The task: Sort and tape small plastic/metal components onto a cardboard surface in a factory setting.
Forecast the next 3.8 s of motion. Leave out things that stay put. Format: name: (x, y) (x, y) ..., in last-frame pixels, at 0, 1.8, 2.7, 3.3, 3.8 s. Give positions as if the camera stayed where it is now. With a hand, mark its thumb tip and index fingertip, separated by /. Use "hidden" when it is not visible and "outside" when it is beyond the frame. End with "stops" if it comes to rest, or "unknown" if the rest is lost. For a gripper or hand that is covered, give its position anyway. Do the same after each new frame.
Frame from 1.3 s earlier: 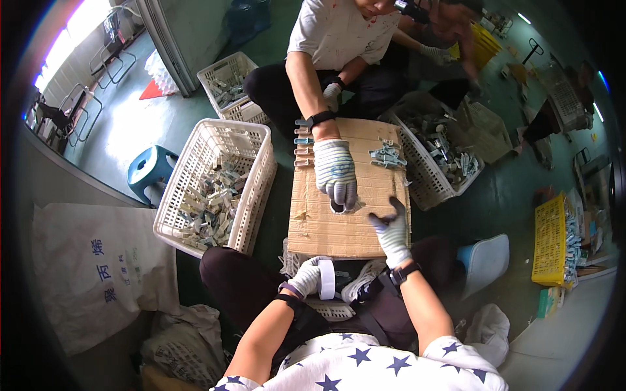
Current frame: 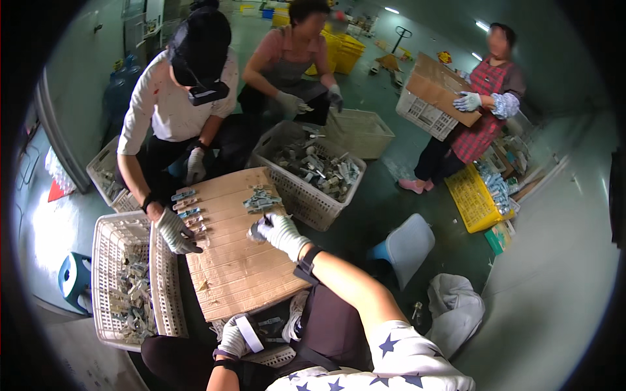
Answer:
small dark snips: (261, 224) (266, 273) (277, 257) (284, 261) (284, 262)
right hand: (261, 225)/(263, 225) (264, 280)/(261, 276) (274, 257)/(275, 253) (282, 263)/(279, 258) (280, 266)/(277, 261)

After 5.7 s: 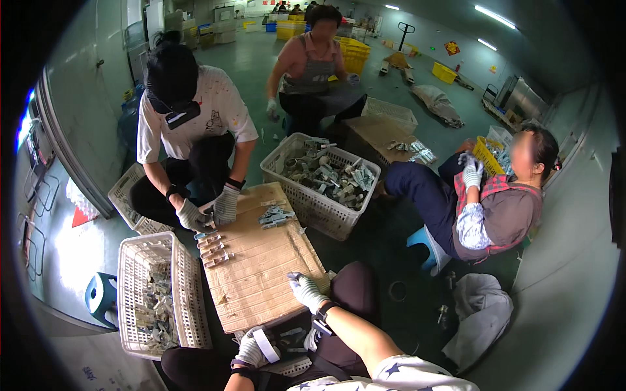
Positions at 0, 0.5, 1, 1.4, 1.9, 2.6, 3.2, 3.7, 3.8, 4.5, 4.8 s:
right hand: (290, 278)/(286, 280) (295, 274)/(302, 280) (295, 280)/(293, 279) (295, 283)/(294, 279) (292, 283)/(288, 279) (301, 280)/(298, 276) (300, 278)/(298, 272) (308, 269)/(306, 267) stops

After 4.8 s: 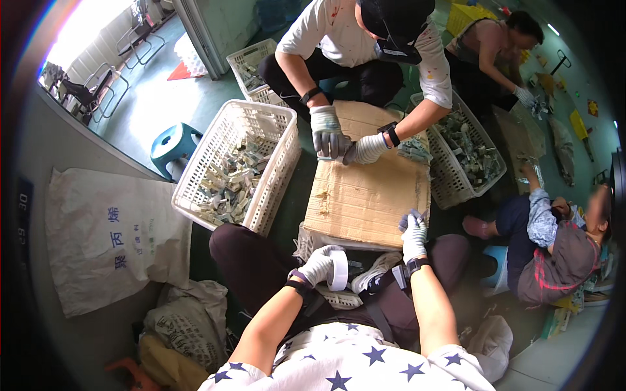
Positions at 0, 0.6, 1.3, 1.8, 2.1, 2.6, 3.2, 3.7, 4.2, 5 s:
white tape roll: (337, 270) (337, 272) (336, 274) (343, 270) (342, 271) (341, 283) (337, 284) (335, 282) (338, 259) (344, 239)
left hand: (341, 260)/(342, 250) (339, 263)/(342, 253) (336, 264)/(340, 254) (340, 261)/(345, 250) (340, 261)/(344, 251) (343, 273)/(348, 270) (343, 272)/(346, 270) (342, 269)/(343, 267) (345, 246)/(346, 238) (351, 210)/(347, 185)
right hand: (411, 214)/(411, 209) (405, 215)/(405, 210) (404, 213)/(404, 208) (361, 241)/(356, 231) (345, 245)/(342, 227) (349, 243)/(340, 226) (349, 242)/(345, 220) (396, 224)/(394, 218) (395, 206)/(393, 205) (344, 258)/(340, 252)

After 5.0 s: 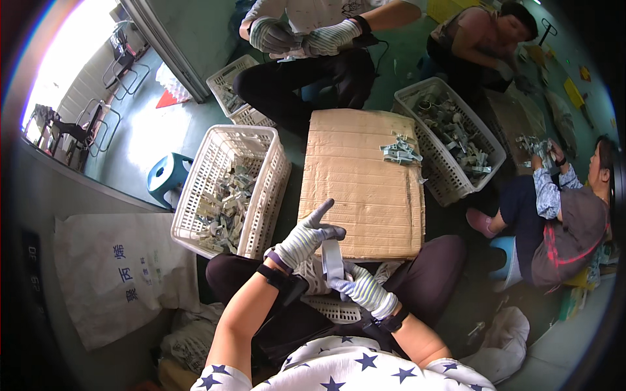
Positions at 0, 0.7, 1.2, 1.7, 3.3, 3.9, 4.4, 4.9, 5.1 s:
white tape roll: (333, 261) (354, 257) (360, 276) (356, 278) (335, 258) (318, 276) (315, 279) (323, 281) (320, 283)
left hand: (335, 231)/(331, 204) (334, 153)/(318, 146) (332, 135)/(314, 130) (336, 136)/(319, 126) (319, 186)/(305, 166) (314, 269)/(325, 257) (327, 268)/(336, 258) (325, 261)/(330, 261) (324, 267)/(330, 262)
right hand: (333, 280)/(329, 274) (341, 296)/(344, 279) (346, 315)/(350, 293) (347, 317)/(345, 291) (325, 287)/(327, 278) (310, 296)/(310, 295) (322, 291)/(323, 292) (318, 294)/(319, 297) (327, 292)/(327, 294)

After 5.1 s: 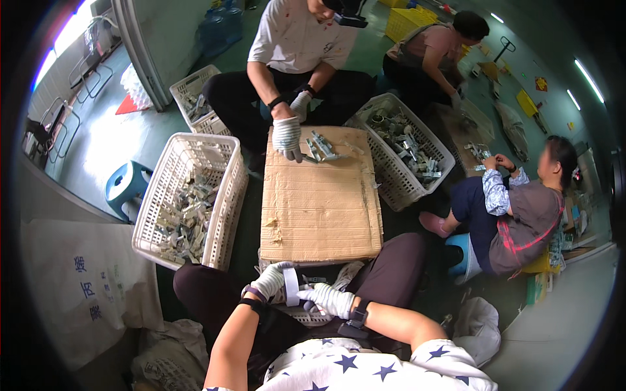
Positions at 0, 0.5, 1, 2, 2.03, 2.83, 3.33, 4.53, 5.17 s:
white tape roll: (291, 286) (293, 286) (292, 287) (290, 290) (291, 291) (302, 281) (302, 282) (300, 282) (296, 284)
round metal part with white stem: hidden hidden hidden (422, 118) (431, 120) (395, 169) (350, 178) (341, 186) (341, 186)
bunch of cream plastic clips: hidden hidden hidden (408, 135) (417, 139) (382, 204) (342, 208) (326, 212) (326, 212)
right hand: (300, 293)/(299, 296) (386, 208)/(380, 210) (384, 135)/(383, 129) (423, 131)/(422, 130) (428, 132)/(428, 131) (402, 171)/(403, 177) (346, 182)/(344, 182) (350, 210)/(353, 207) (297, 296)/(299, 293)

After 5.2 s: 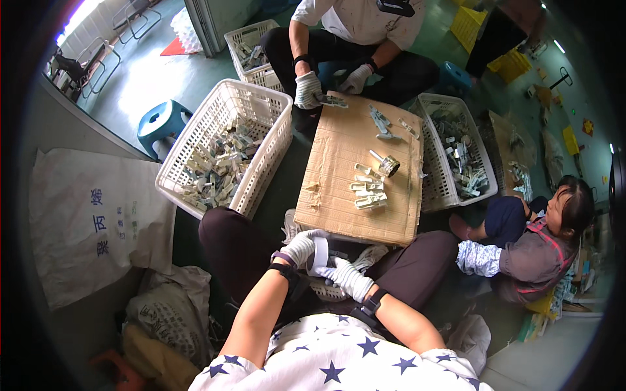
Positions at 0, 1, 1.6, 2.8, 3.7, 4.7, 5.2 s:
bunch of cream plastic clips: (369, 191) (369, 191) (369, 191) (376, 197) (379, 200) (379, 201) (379, 208)
left hand: (326, 238)/(327, 236) (317, 251)/(323, 246) (310, 249)/(310, 248) (356, 210)/(365, 206) (356, 213)/(361, 210) (358, 211)/(360, 204) (357, 219)/(362, 212)
right hand: (317, 269)/(319, 265) (311, 267)/(309, 263) (306, 264)/(305, 263) (397, 209)/(399, 207) (387, 218)/(387, 221) (384, 227)/(386, 229) (385, 223)/(387, 212)

